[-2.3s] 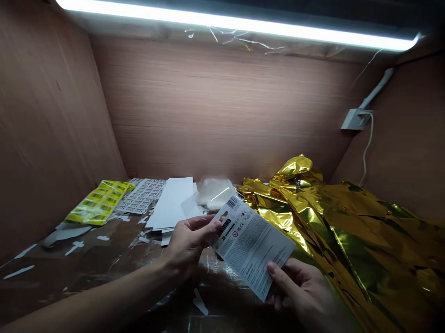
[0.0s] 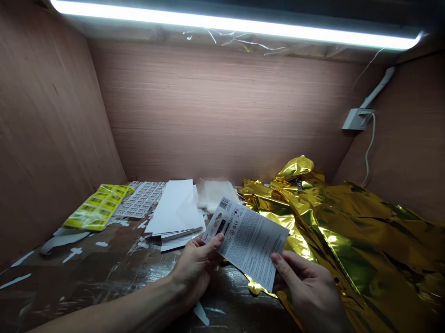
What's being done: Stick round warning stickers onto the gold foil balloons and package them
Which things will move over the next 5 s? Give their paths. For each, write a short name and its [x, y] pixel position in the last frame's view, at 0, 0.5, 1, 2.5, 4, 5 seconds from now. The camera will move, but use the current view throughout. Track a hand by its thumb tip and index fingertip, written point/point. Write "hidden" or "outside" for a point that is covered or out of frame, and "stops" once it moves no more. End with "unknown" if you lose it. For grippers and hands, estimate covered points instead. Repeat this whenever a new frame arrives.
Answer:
printed card in clear plastic bag: [248, 242] [256, 240] [258, 245] [250, 244] [242, 246] [227, 231]
left hand: [226, 234]/[227, 230] [225, 231]/[232, 229] [223, 227]/[230, 228] [230, 236]/[233, 235] [225, 226]/[226, 223] [219, 227]/[225, 226]
right hand: [270, 254]/[269, 275] [280, 252]/[274, 253] [276, 254]/[270, 267] [266, 263]/[261, 290] [269, 259]/[265, 275] [253, 237]/[254, 261]

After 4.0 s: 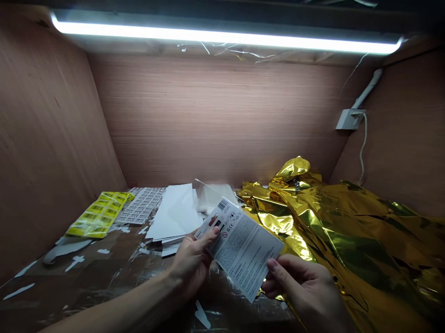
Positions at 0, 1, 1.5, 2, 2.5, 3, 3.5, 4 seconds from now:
printed card in clear plastic bag: [241, 248] [225, 234] [218, 228] [216, 226] [212, 223] [221, 225] [226, 227] [227, 228]
left hand: [223, 229]/[225, 226] [218, 230]/[224, 229] [216, 226]/[222, 226] [219, 228]/[222, 227] [220, 229]/[223, 225] [218, 225]/[222, 224] [214, 219]/[212, 217] [211, 215]/[213, 215]
right hand: [266, 260]/[264, 276] [250, 239]/[252, 262] [242, 234]/[247, 257] [244, 230]/[246, 252] [244, 226]/[246, 248] [245, 231]/[249, 253] stops

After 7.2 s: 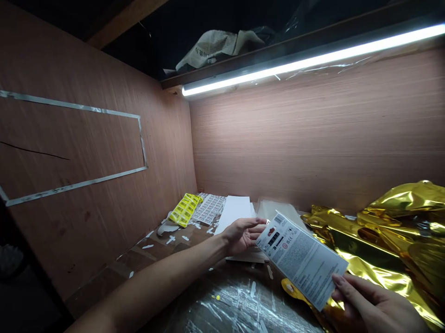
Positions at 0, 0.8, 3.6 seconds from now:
printed card in clear plastic bag: [302, 259] [287, 246] [347, 274]
crumpled gold foil balloon: [410, 200] [410, 200] [375, 210]
left hand: [263, 221]/[268, 226] [292, 247]/[288, 240] [341, 256]/[346, 270]

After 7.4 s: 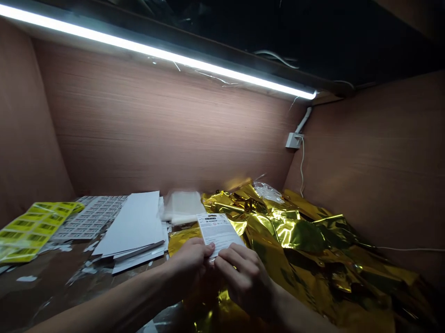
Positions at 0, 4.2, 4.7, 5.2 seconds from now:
gold foil balloon: [219, 282] hidden [265, 314] [226, 283]

